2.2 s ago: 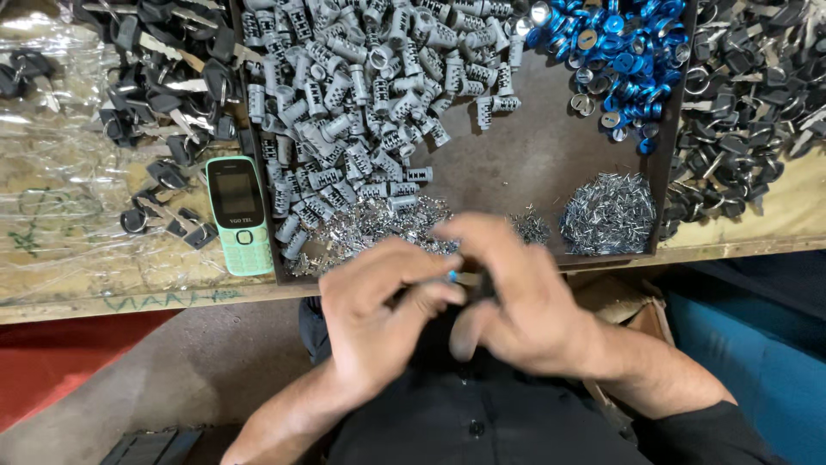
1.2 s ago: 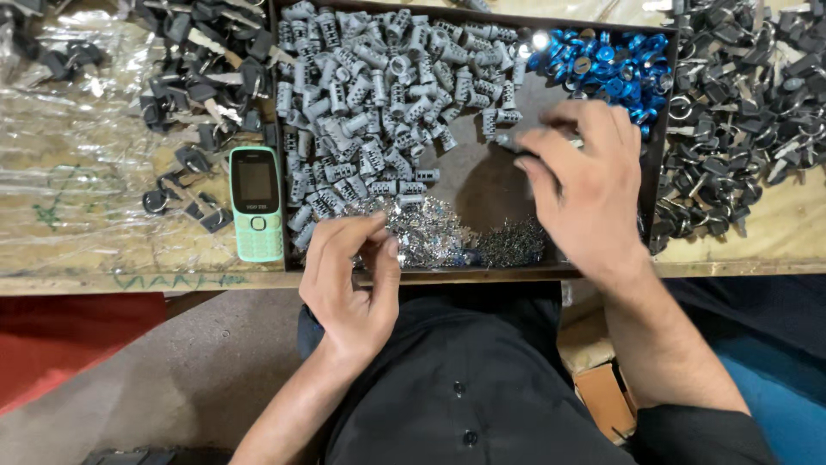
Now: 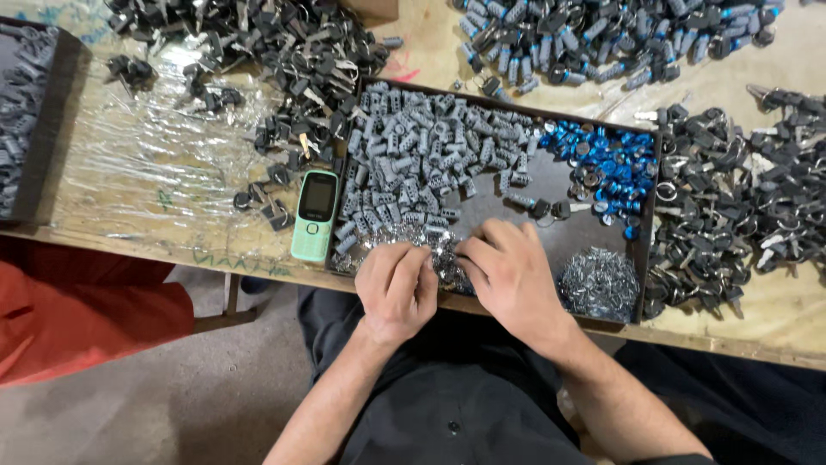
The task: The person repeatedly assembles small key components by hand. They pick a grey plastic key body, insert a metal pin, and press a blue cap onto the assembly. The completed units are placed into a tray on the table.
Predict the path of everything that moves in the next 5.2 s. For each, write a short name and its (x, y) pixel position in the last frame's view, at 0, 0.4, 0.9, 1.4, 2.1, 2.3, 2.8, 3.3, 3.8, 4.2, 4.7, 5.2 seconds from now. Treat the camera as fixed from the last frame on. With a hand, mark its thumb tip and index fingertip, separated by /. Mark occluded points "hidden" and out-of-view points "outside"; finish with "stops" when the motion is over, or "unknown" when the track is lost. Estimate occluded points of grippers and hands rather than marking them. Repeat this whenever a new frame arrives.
left hand: (426, 254)/(427, 246) (421, 253)/(420, 243) (438, 238)/(436, 227) (444, 226)/(444, 213) (433, 235)/(430, 221) (423, 235)/(419, 222) (431, 223)/(427, 210) (474, 248)/(477, 250) (480, 260)/(474, 259) (458, 233)/(453, 238) stops
right hand: (459, 262)/(461, 255) (456, 257)/(460, 250) (474, 239)/(471, 228) (478, 232)/(474, 217) (491, 221)/(481, 204) (482, 223)/(476, 209) (487, 214)/(485, 204) (486, 263)/(487, 253) (485, 258)/(499, 244) (532, 228)/(535, 215) (534, 207)/(534, 195) (521, 207)/(519, 196)

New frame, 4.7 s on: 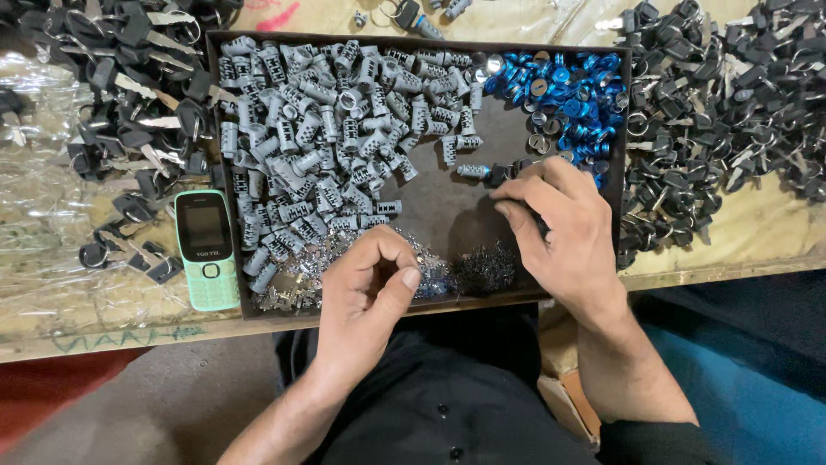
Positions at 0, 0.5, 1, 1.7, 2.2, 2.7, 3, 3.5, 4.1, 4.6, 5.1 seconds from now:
tiny metal shutter piece: hidden hidden hidden (455, 273) (449, 276) (432, 268) (436, 271) (443, 275) (452, 280) (443, 276) (433, 270)
left hand: (413, 272)/(407, 277) (411, 273)/(404, 279) (420, 275)/(411, 280) (447, 277)/(444, 284) (443, 277)/(436, 285) (425, 268)/(425, 274) (427, 273)/(425, 277) (446, 290)/(441, 293) (439, 278)/(441, 280) (428, 273)/(431, 277) (400, 262)/(397, 267)
right hand: (505, 206)/(504, 193) (487, 206)/(483, 195) (475, 201)/(478, 189) (459, 273)/(470, 265) (463, 279)/(461, 268) (561, 242)/(562, 206) (592, 247)/(597, 234) (601, 242)/(599, 250) (455, 285)/(472, 277) (446, 278)/(461, 274) (441, 228)/(451, 209)

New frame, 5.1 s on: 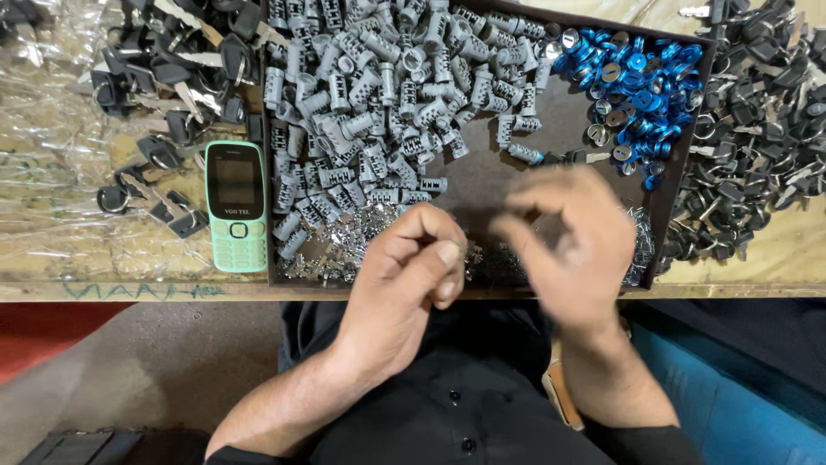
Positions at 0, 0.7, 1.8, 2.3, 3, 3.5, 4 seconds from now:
grey slotted lock cylinder: (432, 185) (494, 247) (482, 288) (479, 286) (474, 262) (429, 275) (496, 274)
blue cap: hidden hidden hidden hidden hidden (629, 158) (518, 272)
tiny metal shutter piece: (488, 262) (475, 251) hidden hidden hidden hidden hidden
left hand: (453, 250)/(449, 254) (464, 252)/(458, 259) (485, 292)/(455, 290) (480, 292)/(452, 290) (476, 271)/(472, 268) (459, 269)/(462, 262) (508, 285)/(502, 281)
right hand: (498, 217)/(515, 199) (496, 253)/(511, 235) (497, 278)/(492, 262) (492, 284)/(488, 265) (471, 303)/(493, 255) (632, 158)/(623, 154) (525, 283)/(522, 257)

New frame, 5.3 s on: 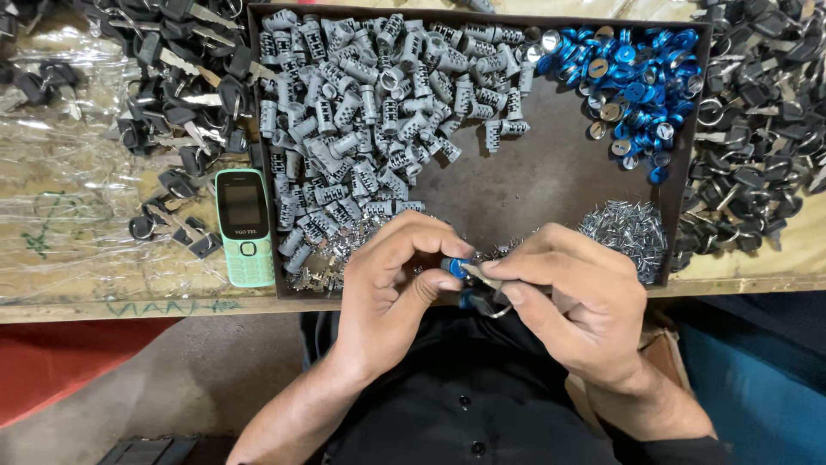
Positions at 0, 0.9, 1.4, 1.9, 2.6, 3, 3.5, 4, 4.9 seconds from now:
pair of black-headed keys on a ring: (493, 291) (502, 280) (501, 288) (522, 273) (498, 295) (517, 306) hidden hidden hidden
grey slotted lock cylinder: (447, 266) (464, 283) (462, 292) (464, 301) (474, 311) (472, 324) hidden hidden hidden
blue cap: (458, 269) hidden hidden (474, 301) (482, 312) (487, 318) hidden hidden hidden
left hand: (458, 272)/(459, 255) (461, 298)/(470, 278) (478, 300)/(472, 275) (453, 298)/(475, 288) (471, 323)/(471, 296) (428, 317)/(403, 246) (373, 267)/(378, 258) (451, 305)/(450, 302) (450, 294)/(441, 300)
right hand: (510, 284)/(498, 263) (492, 289)/(495, 252) (493, 290)/(470, 251) (451, 324)/(482, 280) (486, 318)/(468, 256) (491, 325)/(476, 304) (475, 240)/(445, 230) (477, 303)/(481, 290) (503, 215)/(507, 206)

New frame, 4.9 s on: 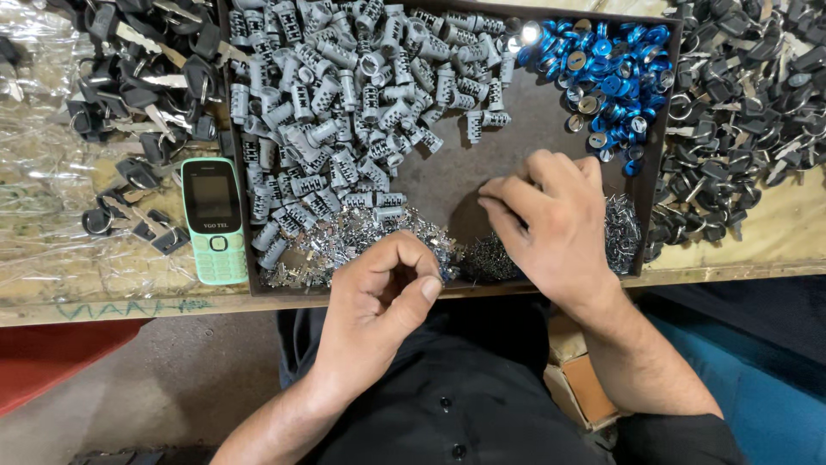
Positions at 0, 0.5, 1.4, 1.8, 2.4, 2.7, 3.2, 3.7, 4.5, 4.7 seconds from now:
tiny metal shutter piece: (458, 279) (460, 270) (460, 271) (404, 255) hidden hidden hidden (461, 271) (462, 267) (463, 263)
left hand: (435, 283)/(426, 289) (452, 273)/(444, 277) (451, 276)/(444, 280) (396, 252)/(393, 262) (393, 259)/(389, 265) (389, 255)/(388, 258) (400, 261)/(396, 264) (454, 270)/(449, 276) stops
right hand: (486, 204)/(491, 193) (470, 265)/(475, 262) (475, 267)/(474, 258) (513, 220)/(514, 202) (454, 239)/(442, 227) (465, 221)/(462, 210) (455, 227)/(458, 214) (471, 272)/(476, 261) (476, 267)/(478, 256) (476, 262)/(475, 250)

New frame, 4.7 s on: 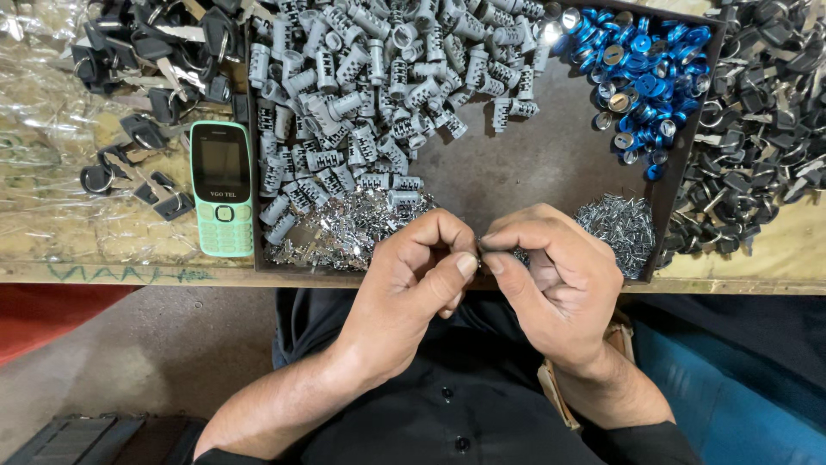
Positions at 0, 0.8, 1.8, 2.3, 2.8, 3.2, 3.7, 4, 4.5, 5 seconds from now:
grey slotted lock cylinder: hidden hidden hidden hidden hidden hidden (488, 235) (494, 244) (493, 267) (482, 270)
tiny metal shutter piece: (479, 256) (477, 262) (524, 276) (515, 267) (506, 267) (488, 258) (464, 245) (479, 257) hidden hidden
left hand: (472, 259)/(467, 265) (468, 254)/(467, 259) (513, 269)/(510, 277) (502, 264)/(501, 266) (497, 263)/(491, 267) (427, 247)/(422, 253) (451, 247)/(444, 252) (466, 254)/(460, 260) (474, 264)/(463, 265) (480, 270)/(456, 269)
right hand: (492, 256)/(493, 243) (626, 257)/(627, 233) (522, 275)/(548, 273) (514, 267)/(539, 262) (503, 265)/(521, 255) (468, 149)/(473, 114) (487, 246)/(503, 228) (504, 245)/(499, 224) (492, 261)/(500, 247) (483, 268)/(503, 253)

